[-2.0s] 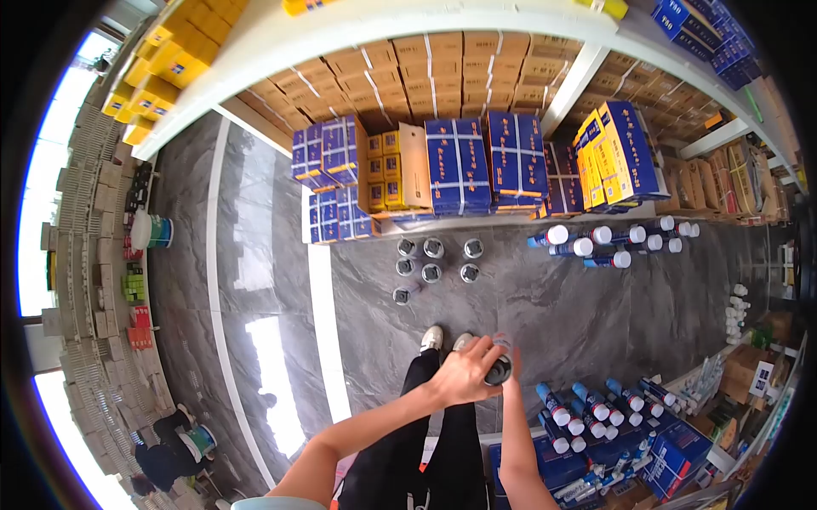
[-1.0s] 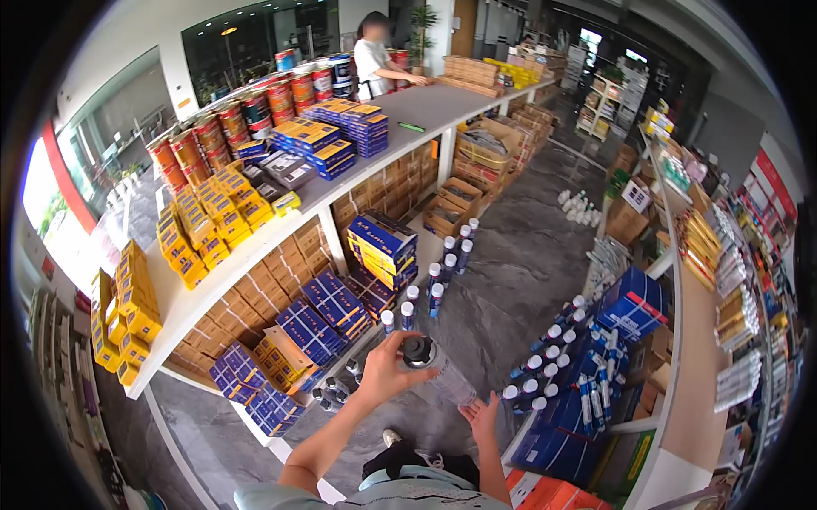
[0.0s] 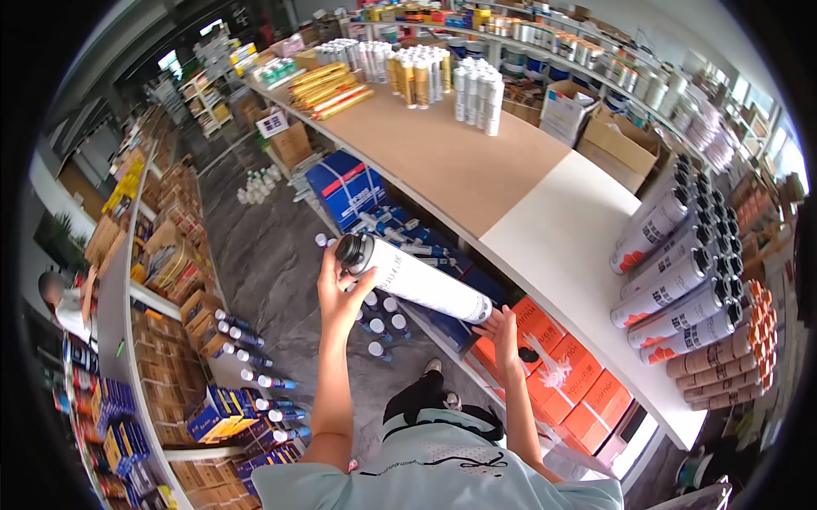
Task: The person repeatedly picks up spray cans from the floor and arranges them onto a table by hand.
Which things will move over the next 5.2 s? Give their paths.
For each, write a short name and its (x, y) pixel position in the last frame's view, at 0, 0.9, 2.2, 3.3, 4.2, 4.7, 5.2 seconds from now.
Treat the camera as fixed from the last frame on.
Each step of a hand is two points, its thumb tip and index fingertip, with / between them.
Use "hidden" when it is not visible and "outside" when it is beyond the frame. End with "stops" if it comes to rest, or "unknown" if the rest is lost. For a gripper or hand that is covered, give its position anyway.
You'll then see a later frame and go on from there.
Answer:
white spray can with black cap: (416, 279) (528, 212) (632, 244) (632, 242) (646, 249) stops
left hand: (376, 271)/(350, 238) (513, 192)/(524, 135) (656, 246)/(643, 212) (615, 273)/(620, 248) (632, 278)/(631, 247) (627, 275)/(630, 239) (686, 202)/(692, 190)
right hand: (508, 308)/(481, 306) (547, 282)/(536, 281) (597, 288)/(613, 280) (599, 283)/(621, 276) (603, 285)/(631, 280) (603, 287)/(626, 281) (596, 285)/(617, 279)

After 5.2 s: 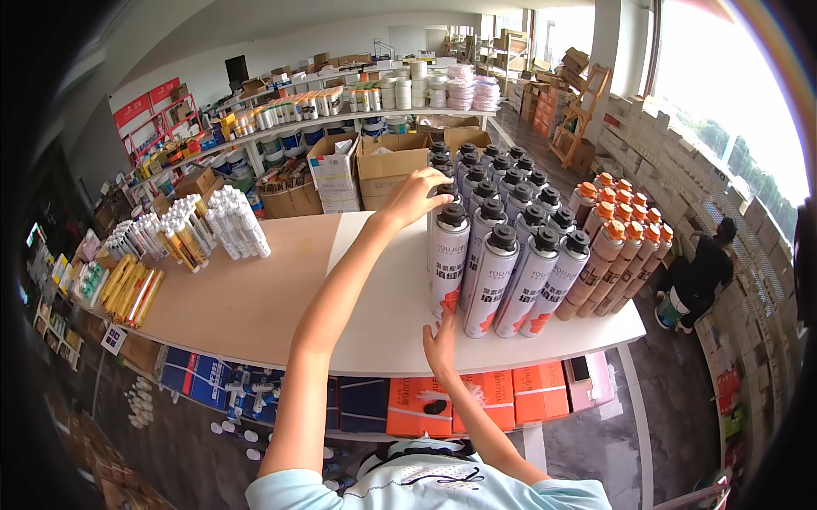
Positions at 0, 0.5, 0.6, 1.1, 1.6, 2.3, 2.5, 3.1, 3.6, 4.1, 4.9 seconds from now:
left hand: (451, 199)/(451, 180) (452, 201)/(451, 184) (452, 200)/(451, 183) (452, 197)/(451, 179) (449, 193)/(446, 178) (445, 166)/(448, 153) (446, 167)/(449, 154) (444, 166)/(449, 155) (447, 167)/(449, 154) (437, 162)/(438, 154) (445, 178)/(444, 163)
right hand: (428, 328)/(443, 307) (435, 320)/(452, 296) (435, 319)/(451, 295) (439, 320)/(454, 298) (438, 318)/(452, 295) (438, 293)/(453, 267) (443, 294)/(457, 270) (438, 290)/(450, 265) (440, 291)/(451, 268) (446, 290)/(457, 267) (444, 302)/(456, 276)

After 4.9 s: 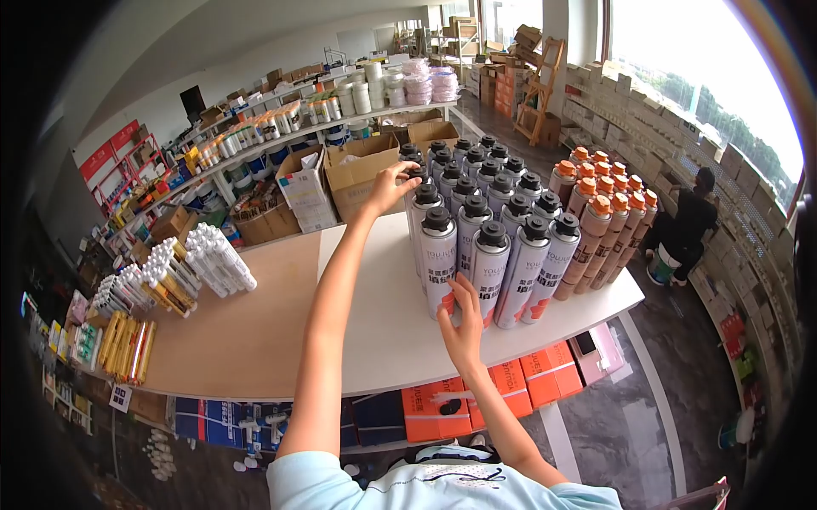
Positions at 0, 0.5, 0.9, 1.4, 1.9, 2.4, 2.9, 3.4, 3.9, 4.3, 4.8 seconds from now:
left hand: (422, 181)/(417, 165) (426, 191)/(423, 173) (430, 212)/(429, 183) (425, 214)/(427, 183) (411, 223)/(408, 191) (448, 271)/(431, 242) (444, 269)/(426, 243) (443, 269)/(423, 242) (444, 272)/(421, 242) (438, 282)/(413, 252) (438, 291)/(420, 273)

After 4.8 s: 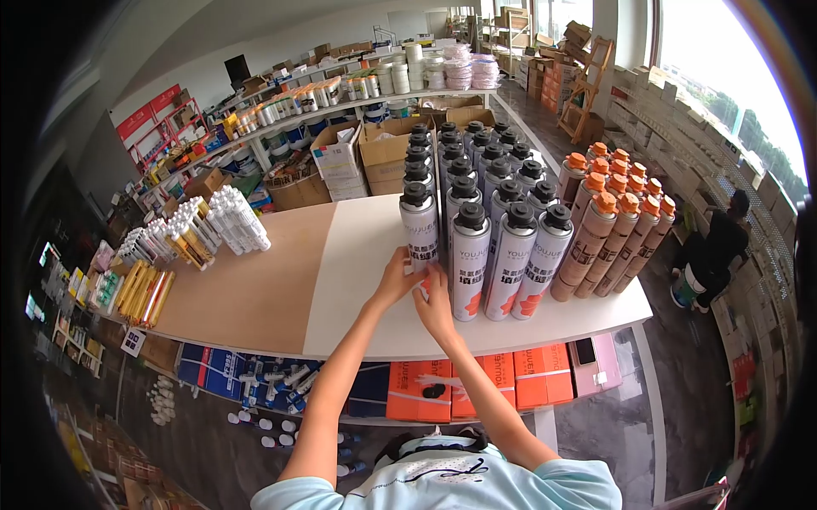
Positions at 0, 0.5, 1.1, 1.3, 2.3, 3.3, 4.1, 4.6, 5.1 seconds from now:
left hand: (427, 270)/(413, 250) (430, 270)/(413, 252) (388, 302)/(368, 266) (342, 320)/(315, 288) outside outside outside outside outside
right hand: (415, 290)/(431, 263) (416, 295)/(430, 267) (382, 303)/(392, 282) (339, 318)/(347, 296) outside outside outside outside outside

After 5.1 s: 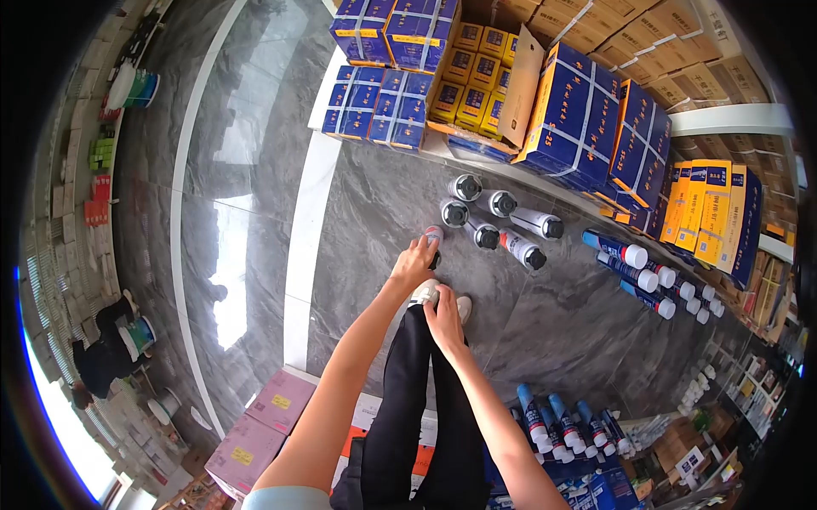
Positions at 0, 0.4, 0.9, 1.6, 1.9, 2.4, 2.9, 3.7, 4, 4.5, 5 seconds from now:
white spray can with black cap: (431, 246) (431, 301) (504, 399) outside hidden outside outside outside outside outside outside
left hand: (430, 275)/(434, 242) (437, 322)/(428, 286) outside unknown
right hand: (427, 303)/(438, 286) (459, 312)/(463, 305) (544, 333)/(520, 325) outside/(593, 501) outside outside outside outside outside outside outside

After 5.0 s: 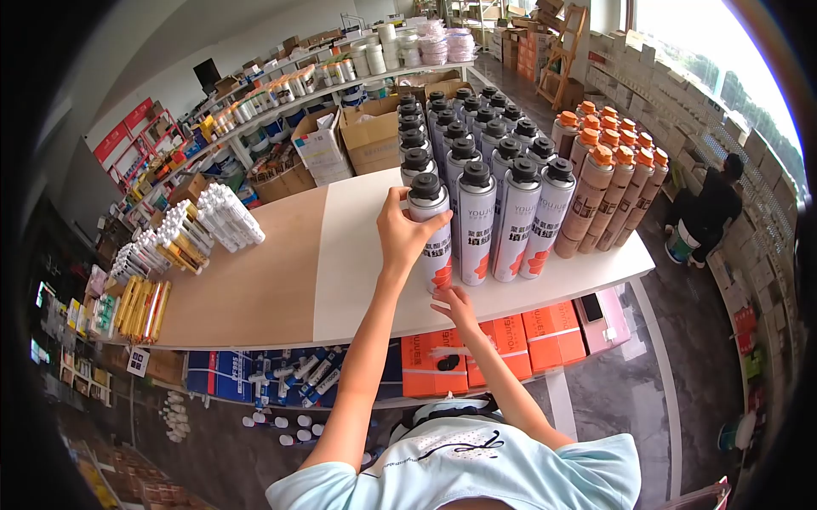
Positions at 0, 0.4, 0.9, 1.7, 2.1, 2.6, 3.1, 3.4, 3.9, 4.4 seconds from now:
white spray can with black cap: (433, 235) (425, 229) (427, 230) (424, 231) (439, 255) stops
left hand: (449, 213)/(417, 197) (445, 214)/(413, 193) (448, 256)/(422, 238) (447, 257)/(420, 237) (430, 211)/(405, 183) (491, 195)/(472, 161) (487, 195)/(472, 159) (487, 196)/(472, 160) (493, 197)/(472, 160) (460, 135)/(460, 119)
right hand: (445, 289)/(439, 289) (444, 285)/(440, 285) (446, 289)/(448, 282) (445, 292)/(449, 283) (475, 286)/(482, 275) (466, 275)/(489, 256) (466, 273)/(488, 257) (466, 274)/(488, 258) (469, 277)/(486, 264) (466, 289)/(482, 271)

